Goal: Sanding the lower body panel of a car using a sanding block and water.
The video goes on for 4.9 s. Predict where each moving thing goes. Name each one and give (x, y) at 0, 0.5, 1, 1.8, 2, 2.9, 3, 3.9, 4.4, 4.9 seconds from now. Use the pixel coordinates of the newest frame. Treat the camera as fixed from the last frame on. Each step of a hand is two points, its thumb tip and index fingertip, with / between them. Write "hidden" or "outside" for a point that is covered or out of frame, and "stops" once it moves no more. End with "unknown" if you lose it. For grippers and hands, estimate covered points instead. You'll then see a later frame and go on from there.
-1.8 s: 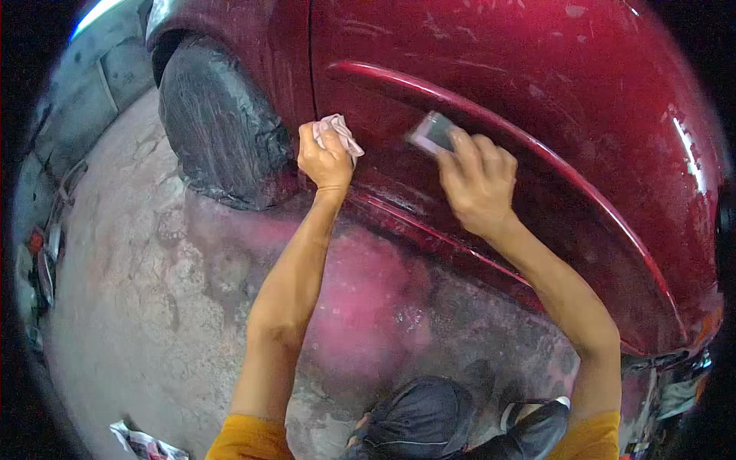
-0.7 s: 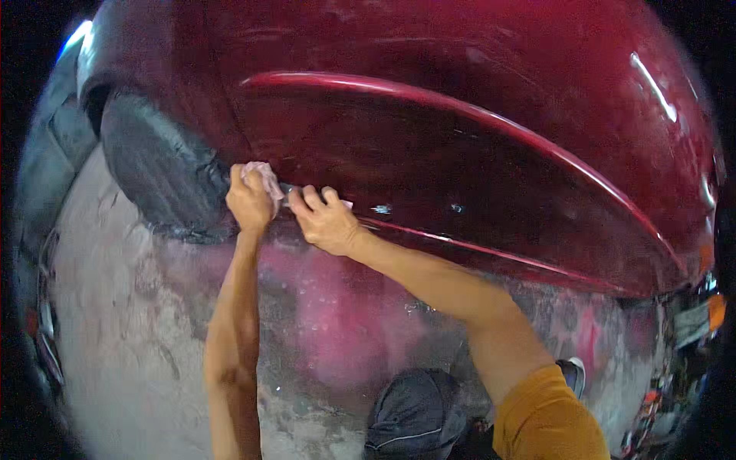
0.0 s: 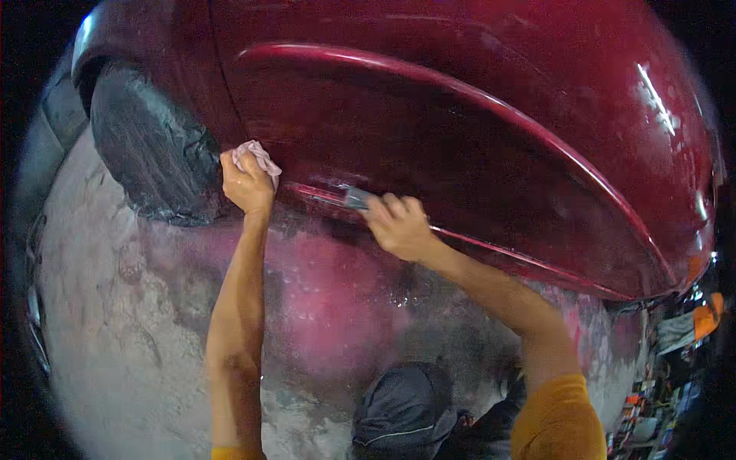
pink sanding block wrapped in dark sandpaper: (368, 202) (355, 199) (411, 215) (467, 222) (474, 220) (533, 246) (524, 241) (533, 313) (532, 309) (551, 291)
pale pink cloth: (258, 161) (256, 160) (253, 159) (256, 159) (250, 157) (268, 164) (274, 173) (277, 165) (296, 176) (330, 137)
left hand: (243, 147)/(241, 151) (241, 148)/(239, 153) (239, 147)/(237, 150) (240, 147)/(235, 148) (240, 148)/(233, 149) (249, 156)/(248, 156) (257, 164)/(256, 165) (276, 143)/(273, 158) (281, 154)/(278, 165) (330, 112)/(305, 118)
right hand: (373, 221)/(372, 208) (361, 218)/(357, 204) (412, 229)/(412, 221) (469, 241)/(471, 229) (477, 239)/(475, 227) (529, 261)/(535, 252) (519, 257)/(526, 249) (522, 323)/(535, 305) (529, 309)/(537, 302) (553, 284)/(548, 282)

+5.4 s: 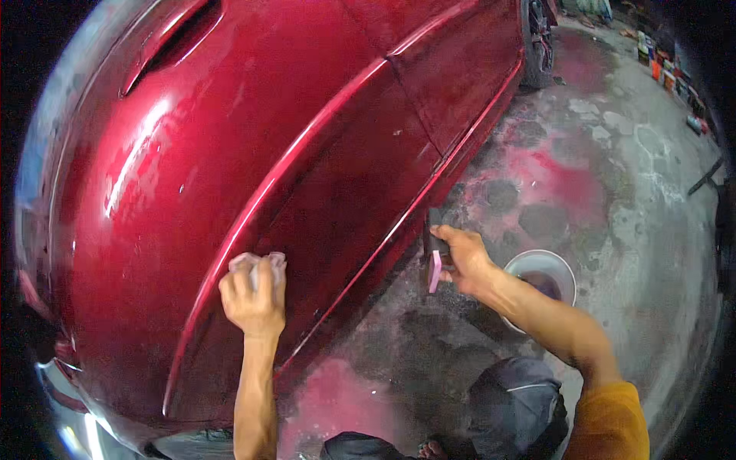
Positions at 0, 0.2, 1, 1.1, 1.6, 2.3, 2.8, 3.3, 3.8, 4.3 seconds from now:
pink sanding block wrapped in dark sandpaper: (435, 247) (455, 261) (515, 300) (513, 297) (514, 296) (519, 302) (522, 308) (523, 301) (533, 299) (536, 286)
pale pink cloth: (259, 268) (301, 190) (366, 139) (363, 139) (359, 141) (369, 98) (383, 110) (385, 106) (243, 297) (290, 226)
left hand: (278, 265)/(265, 258) (315, 200)/(311, 181) (381, 154)/(380, 138) (378, 155)/(378, 137) (371, 166)/(378, 147) (386, 121)/(389, 107) (400, 120)/(392, 107) (407, 114)/(393, 96) (254, 296)/(234, 283) (308, 229)/(286, 215)
right hand: (433, 227)/(431, 236) (458, 242)/(453, 246) (520, 306)/(524, 302) (519, 300)/(523, 298) (514, 296)/(521, 292) (515, 306)/(522, 292) (519, 307)/(528, 294) (518, 307)/(528, 293) (523, 302)/(532, 286) (527, 296)/(537, 282)

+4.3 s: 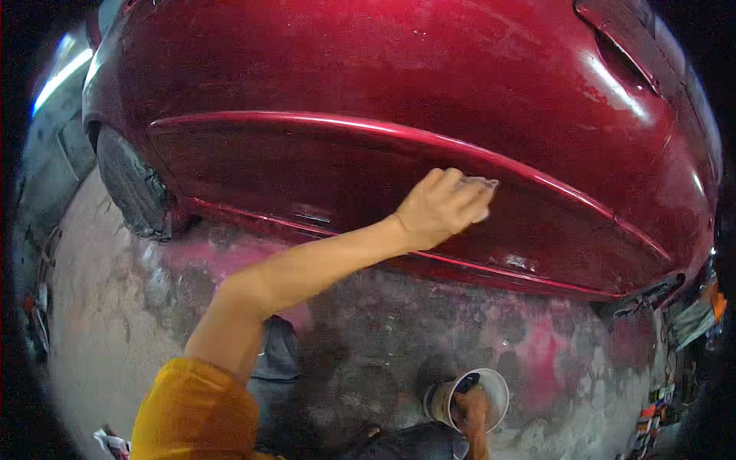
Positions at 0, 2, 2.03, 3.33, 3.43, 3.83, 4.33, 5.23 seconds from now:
pink sanding block wrapped in dark sandpaper: (463, 397) (491, 388) (494, 379) (551, 217) (577, 229) (545, 258) (498, 258) (488, 392)
pale pink cloth: (477, 193) (515, 181) (523, 184) (545, 191) (548, 195) (554, 204) (576, 209) (530, 218)
left hand: (480, 210)/(489, 188) (521, 186)/(536, 165) (527, 187)/(543, 167) (553, 191)/(559, 179) (554, 191)/(562, 180) (561, 199)/(569, 188) (584, 208)/(593, 199) (528, 234)/(532, 227)
right hand: (452, 394)/(465, 395) (503, 381)/(509, 379) (505, 367)/(510, 364) (562, 212)/(566, 226) (579, 220)/(580, 231) (545, 243)/(551, 252) (501, 253)/(519, 257) (496, 386)/(495, 384)

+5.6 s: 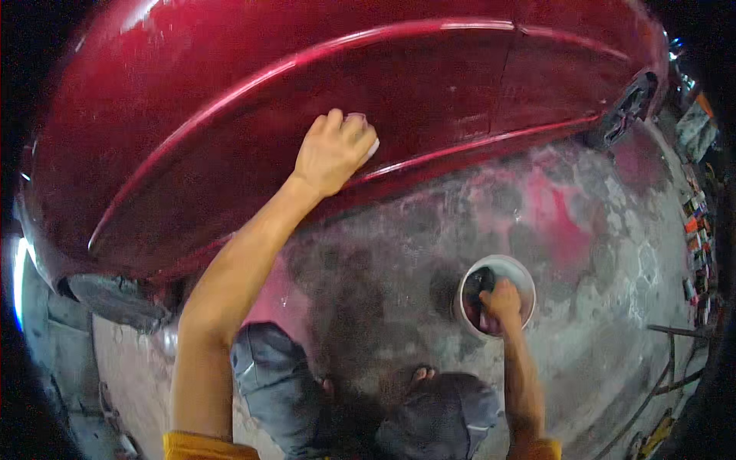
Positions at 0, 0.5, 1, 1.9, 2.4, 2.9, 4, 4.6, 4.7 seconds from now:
pink sanding block wrapped in dark sandpaper: (486, 299) (495, 293) (526, 293) (521, 295) (526, 296) (508, 291) (511, 291) (517, 298) (518, 297)
pale pink cloth: (362, 136) (441, 254) (498, 299) (488, 303) hidden hidden hidden hidden hidden
left hand: (364, 143)/(363, 131) (458, 233)/(445, 229) (502, 296)/(492, 283) (495, 293)/(494, 289) (498, 295)/(499, 285) (485, 296)/(488, 284) (482, 290)/(479, 285) (485, 294)/(485, 288) (483, 296)/(482, 290)
right hand: (482, 289)/(490, 287) (496, 286)/(498, 285) (529, 288)/(524, 286) (529, 299)/(531, 290) (539, 298)/(543, 294) (515, 286)/(524, 279) (517, 293)/(523, 287) (522, 297)/(528, 291) (521, 297)/(528, 290)

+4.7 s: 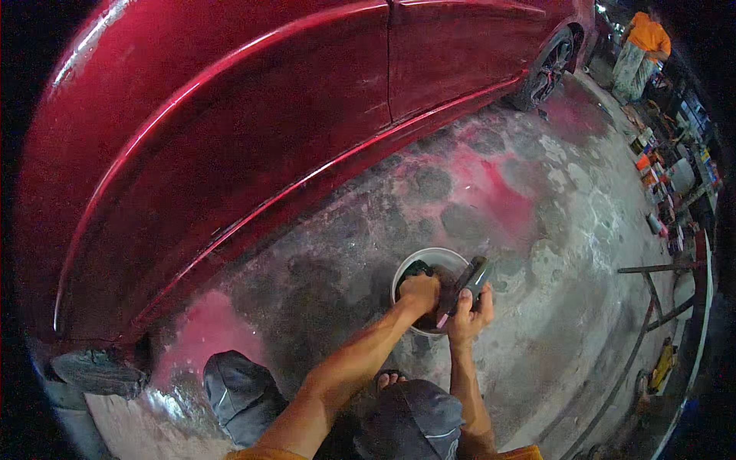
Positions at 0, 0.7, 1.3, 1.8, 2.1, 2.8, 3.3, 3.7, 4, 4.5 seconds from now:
left hand: (431, 293)/(430, 287) (444, 284)/(441, 277) (440, 292)/(437, 290) (438, 284)/(436, 272) (441, 287)/(442, 279) (450, 288)/(450, 271) (442, 296)/(444, 279) (446, 284)/(441, 265) (447, 286)/(443, 266) (447, 288)/(444, 277)
right hand: (465, 291)/(472, 281) (469, 293)/(476, 283) (466, 288)/(473, 277) (473, 286)/(474, 280) (478, 280)/(490, 271) (474, 279)/(478, 275) (465, 281)/(470, 276) (475, 285)/(475, 286) (472, 286)/(478, 283) (458, 280)/(461, 278)

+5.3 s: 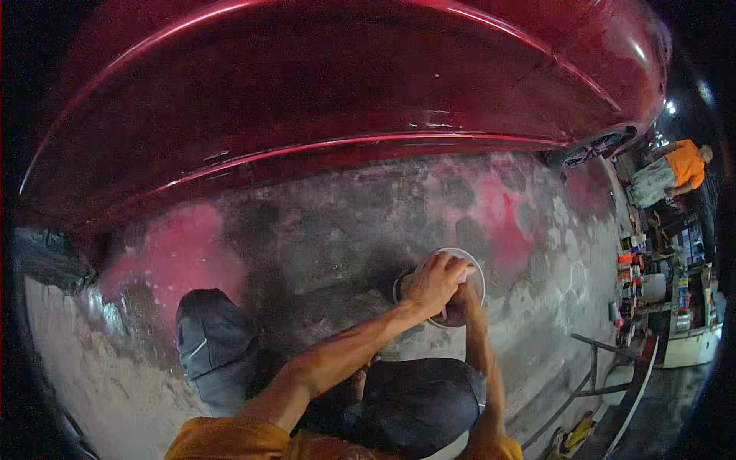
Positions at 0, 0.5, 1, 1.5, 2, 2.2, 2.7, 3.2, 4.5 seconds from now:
pink sanding block wrapped in dark sandpaper: hidden hidden hidden (437, 293) (409, 283) (419, 288) (480, 295) (463, 299) (474, 306)
pale pink cloth: (458, 274) (440, 269) (440, 267) (439, 266) (442, 269) (444, 271) (447, 274) (436, 289) (431, 282)
left hand: (458, 283)/(467, 263) (442, 282)/(448, 267) (449, 282)/(455, 268) (433, 275)/(437, 256) (401, 274)/(402, 268) (417, 280)/(415, 273) (459, 261)/(444, 245) (434, 290)/(436, 281) (446, 259)/(439, 261)
right hand: (446, 283)/(448, 272) (435, 286)/(437, 271) (438, 293)/(436, 284) (441, 279)/(439, 275) (409, 268)/(414, 275) (419, 273)/(424, 278) (494, 293)/(486, 288) (470, 298)/(472, 296) (486, 309)/(484, 302)

